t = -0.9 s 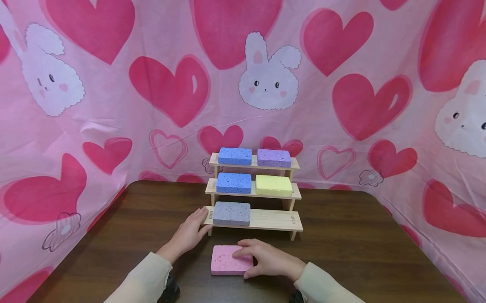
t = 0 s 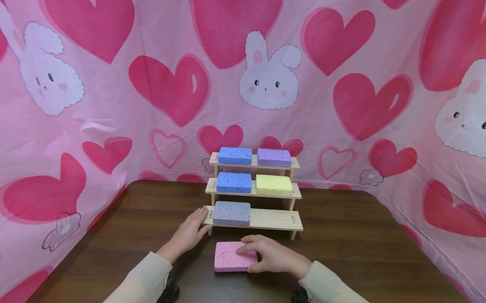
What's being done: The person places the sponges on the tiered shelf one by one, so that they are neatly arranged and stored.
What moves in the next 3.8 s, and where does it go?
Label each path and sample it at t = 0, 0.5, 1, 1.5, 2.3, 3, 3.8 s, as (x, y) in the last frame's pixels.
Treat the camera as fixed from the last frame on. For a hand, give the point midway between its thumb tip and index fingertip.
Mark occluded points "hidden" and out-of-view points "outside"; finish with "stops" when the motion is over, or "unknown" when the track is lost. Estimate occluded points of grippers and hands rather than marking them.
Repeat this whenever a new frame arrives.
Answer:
pink sponge: (236, 257) (241, 251) (248, 241) (255, 231) (268, 218) (274, 216) (275, 217)
right hand: (241, 265) (246, 259) (254, 249) (262, 239) (274, 225) (279, 223) (280, 224)

